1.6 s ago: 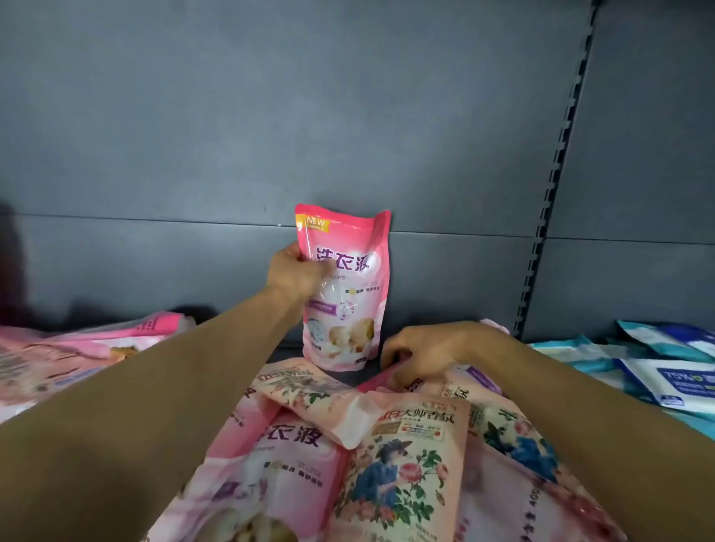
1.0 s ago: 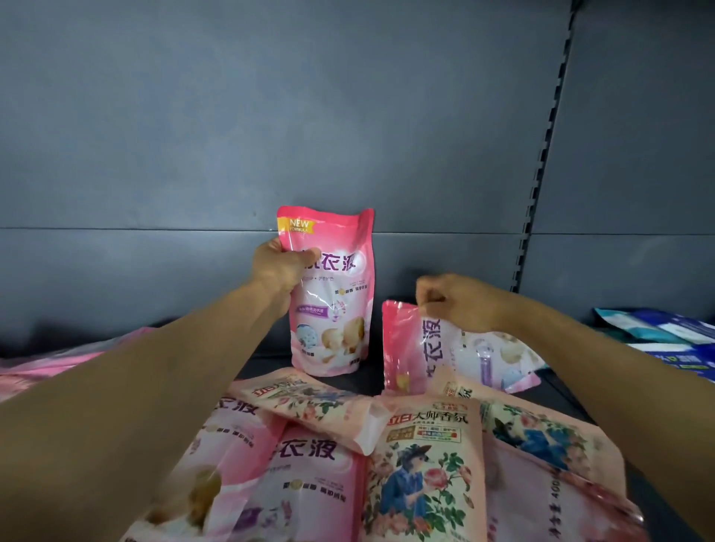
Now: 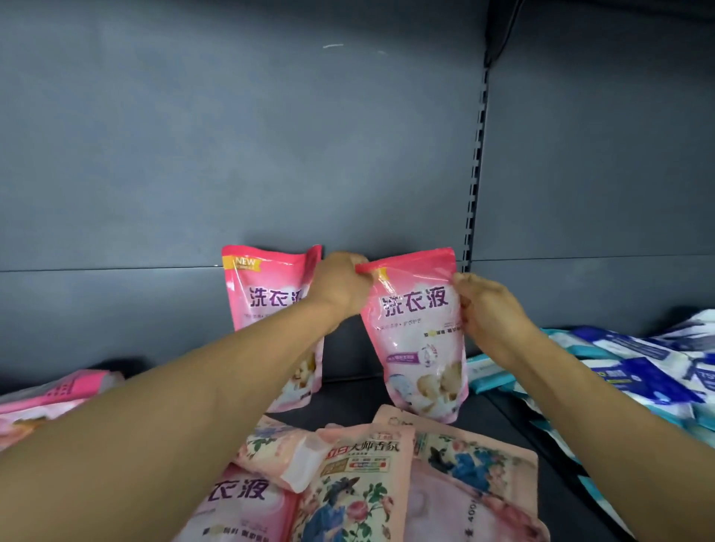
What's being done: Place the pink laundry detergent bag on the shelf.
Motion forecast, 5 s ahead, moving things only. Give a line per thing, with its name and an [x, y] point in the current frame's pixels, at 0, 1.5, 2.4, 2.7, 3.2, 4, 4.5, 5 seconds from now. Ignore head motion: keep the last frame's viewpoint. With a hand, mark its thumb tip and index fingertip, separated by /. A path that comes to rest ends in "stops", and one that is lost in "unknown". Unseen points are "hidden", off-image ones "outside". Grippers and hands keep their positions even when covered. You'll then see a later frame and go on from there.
pink laundry detergent pouch: [274, 318] [300, 325] stops
pink laundry detergent pouch: [419, 333] [400, 320] [403, 271] stops
small peach floral pouch: [464, 460] [464, 460] [486, 447] [480, 384] [485, 357] [485, 374] [456, 375] [456, 375]
small peach floral pouch: [355, 492] [355, 492] [346, 533] [350, 506] [388, 342] [393, 366] [381, 356] [381, 356]
small peach floral pouch: [274, 449] [274, 449] [274, 449] [274, 449] [274, 449] [274, 449] [245, 436] [277, 430]
pale pink perfumed detergent pouch: [464, 512] [464, 512] [464, 512] [464, 512] [464, 512] [464, 512] [464, 512] outside
left hand: [371, 271]/[374, 285] [309, 304]/[296, 299] [363, 437]/[379, 432] [367, 409]/[371, 400] [378, 294]/[397, 294] [385, 321]/[401, 278] [220, 397]/[216, 375] [225, 419]/[219, 416]
right hand: [447, 276]/[436, 285] [417, 296]/[423, 290] [443, 382]/[446, 392] [497, 321]/[489, 316] [516, 317]/[511, 317] [494, 346]/[515, 327] [325, 394]/[331, 372] [352, 437]/[362, 450]

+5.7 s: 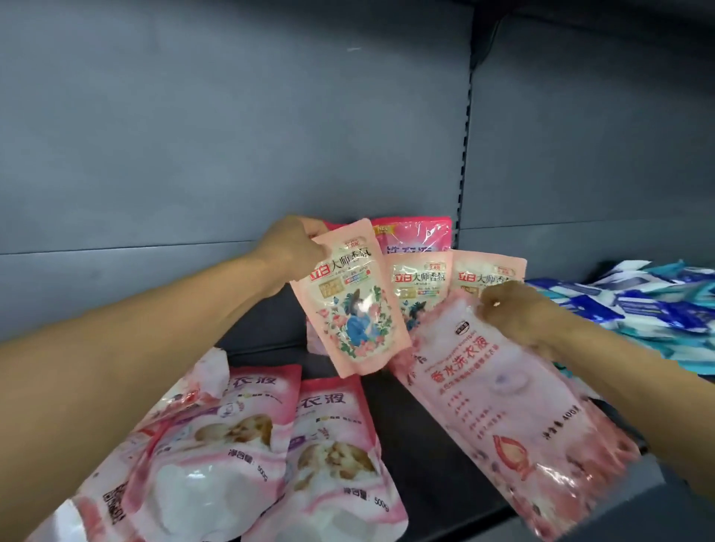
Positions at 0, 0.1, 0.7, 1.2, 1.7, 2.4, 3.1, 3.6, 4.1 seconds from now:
small peach floral pouch: [352, 300] [373, 291] [427, 326] [430, 324] [434, 325] [396, 330] stops
pale pink perfumed detergent pouch: [508, 408] [531, 389] [514, 301] [525, 308] [531, 312] [509, 230] stops
pink laundry detergent pouch: [333, 464] [333, 464] [333, 464] [333, 464] [333, 464] [333, 464] [350, 470] [430, 358] [480, 332]
pink laundry detergent pouch: [223, 453] [223, 453] [223, 453] [223, 453] [223, 453] [223, 453] [256, 452] [257, 447] [300, 376]
left hand: [325, 251]/[339, 249] [340, 241]/[351, 242] [407, 271]/[421, 263] [414, 279]/[424, 272] [406, 285]/[403, 252] [212, 350]/[219, 334] [251, 354]/[253, 364] [276, 345]/[275, 361] [325, 255]/[310, 271]
right hand: [480, 299]/[480, 320] [512, 288]/[514, 307] [560, 252]/[547, 263] [546, 272]/[545, 276] [522, 294]/[569, 227] [327, 381]/[336, 364] [367, 356]/[352, 362] [473, 252]/[455, 254] [540, 259]/[523, 273]

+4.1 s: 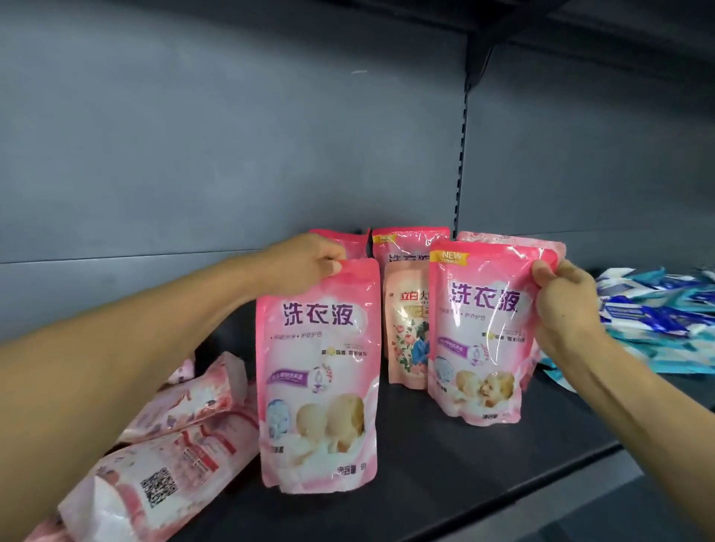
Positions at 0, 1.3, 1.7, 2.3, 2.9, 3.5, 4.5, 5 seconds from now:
pink laundry detergent pouch: [318, 374] [345, 314] [343, 309] [347, 307] [349, 311] [351, 298] stops
pink laundry detergent pouch: hidden hidden hidden [128, 370] [128, 370] [128, 370] [29, 361] [166, 299]
left hand: [338, 262]/[324, 277] [349, 246]/[352, 225] [324, 298]/[297, 264] [304, 341]/[312, 340] [315, 342]/[320, 340] [185, 339]/[192, 322] [32, 322]/[44, 323] [138, 273]/[137, 233]
right hand: [535, 267]/[520, 279] [495, 283]/[548, 242] [386, 238]/[381, 212] [385, 242]/[390, 242] [377, 245]/[374, 242] [260, 295]/[258, 280] [121, 369]/[126, 344] [212, 277]/[205, 277]

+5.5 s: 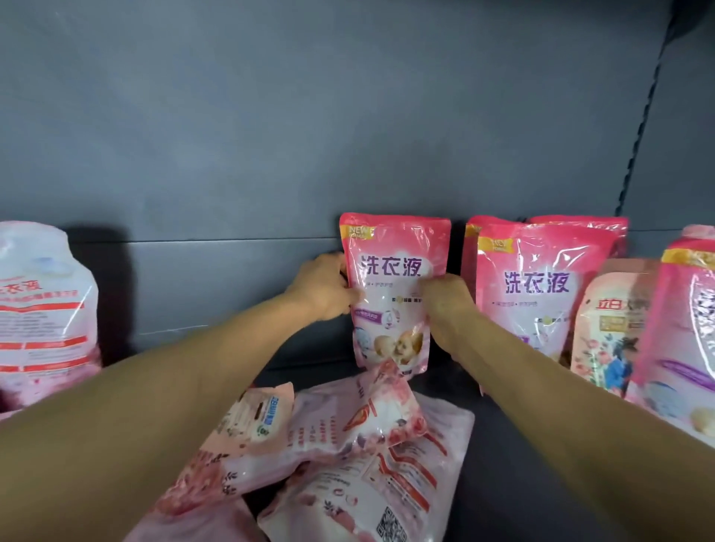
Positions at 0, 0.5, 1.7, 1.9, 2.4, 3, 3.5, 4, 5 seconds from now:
pale pink perfumed detergent pouch: [313, 430] [302, 430] [475, 428] [509, 398] [621, 350] [624, 345] stops
pale pink perfumed detergent pouch: [380, 475] [380, 475] [380, 475] [380, 475] [380, 475] [380, 475] [408, 496] [414, 493] [456, 332]
small peach floral pouch: [251, 419] [226, 420] [265, 455] stops
left hand: [361, 297]/[362, 281] [308, 382]/[307, 385] [440, 290]/[453, 297] [496, 266]/[480, 270] [574, 265]/[563, 267] [500, 311]/[504, 298] [366, 383]/[368, 384] [380, 371]/[382, 364] [406, 324]/[412, 293]
right hand: [420, 285]/[410, 280] [362, 361]/[363, 356] [465, 346]/[459, 350] [517, 299]/[516, 312] [713, 298]/outside [692, 332]/outside [478, 428]/[486, 404] [471, 407]/[467, 402] [550, 263]/[534, 283]

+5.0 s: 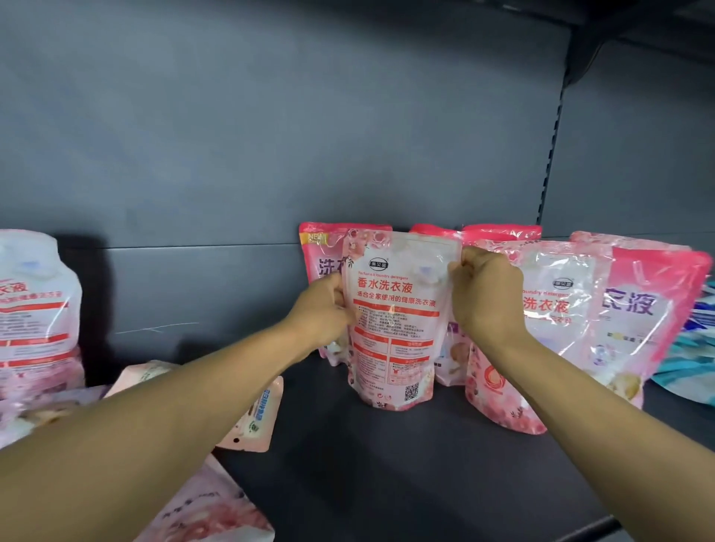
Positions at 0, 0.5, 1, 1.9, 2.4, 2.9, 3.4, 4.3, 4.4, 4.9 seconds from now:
small peach floral pouch: [246, 413] [246, 413] [185, 404] [238, 355] [289, 330] [314, 353] [371, 356] [482, 371] [483, 371] [477, 395]
pink laundry detergent pouch: hidden hidden [69, 428] [69, 428] [69, 428] [136, 417] [85, 391] [230, 349] [261, 347] [397, 344]
left hand: [359, 315]/[364, 290] [270, 321]/[283, 300] [73, 389]/[96, 352] [11, 272]/[17, 221] [201, 364]/[233, 361] [226, 376]/[231, 388] [214, 318]/[205, 319] [264, 233]/[254, 237] [296, 226]/[287, 229] [406, 224]/[403, 230]
right hand: [466, 262]/[457, 278] [376, 309]/[378, 248] [203, 463]/[219, 373] [250, 380]/[267, 358] [321, 273]/[319, 290] [311, 281]/[316, 294] [372, 282]/[386, 304] [488, 315]/[466, 288] [484, 321]/[468, 275] [469, 303]/[466, 310]

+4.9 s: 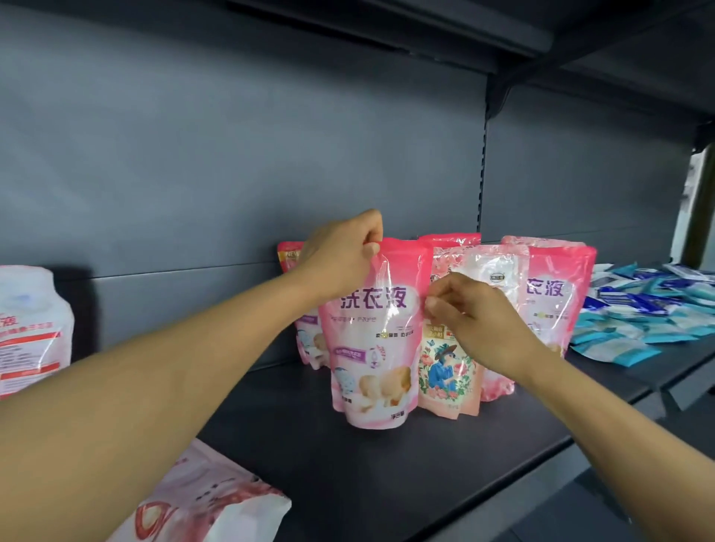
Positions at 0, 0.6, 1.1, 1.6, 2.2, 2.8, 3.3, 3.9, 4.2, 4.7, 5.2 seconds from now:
pink laundry detergent pouch: [377, 333] [389, 345] [345, 286] stops
pink laundry detergent pouch: outside outside outside outside outside outside outside [263, 336] [281, 335] [273, 339] [263, 325]
pale pink perfumed detergent pouch: [207, 503] [207, 503] [207, 503] [204, 498] [239, 387] [318, 375] [329, 376] [371, 372] [366, 371] [355, 364] [345, 366]
left hand: [373, 239]/[372, 244] [366, 274]/[378, 242] [136, 413]/[158, 373] [0, 472]/[27, 482] [32, 439]/outside outside [10, 244]/outside [274, 258]/[276, 265] [292, 259]/[301, 262] [269, 310]/[265, 266] [318, 358]/[307, 312]
right hand: [427, 297]/[426, 303] [426, 310]/[437, 284] [223, 442]/[229, 445] [200, 435]/[189, 447] [288, 313]/[259, 324] [389, 336]/[366, 342] [393, 334]/[384, 337] [441, 335]/[424, 340] [433, 332]/[420, 340] [379, 343]/[386, 339] [381, 298]/[393, 350]

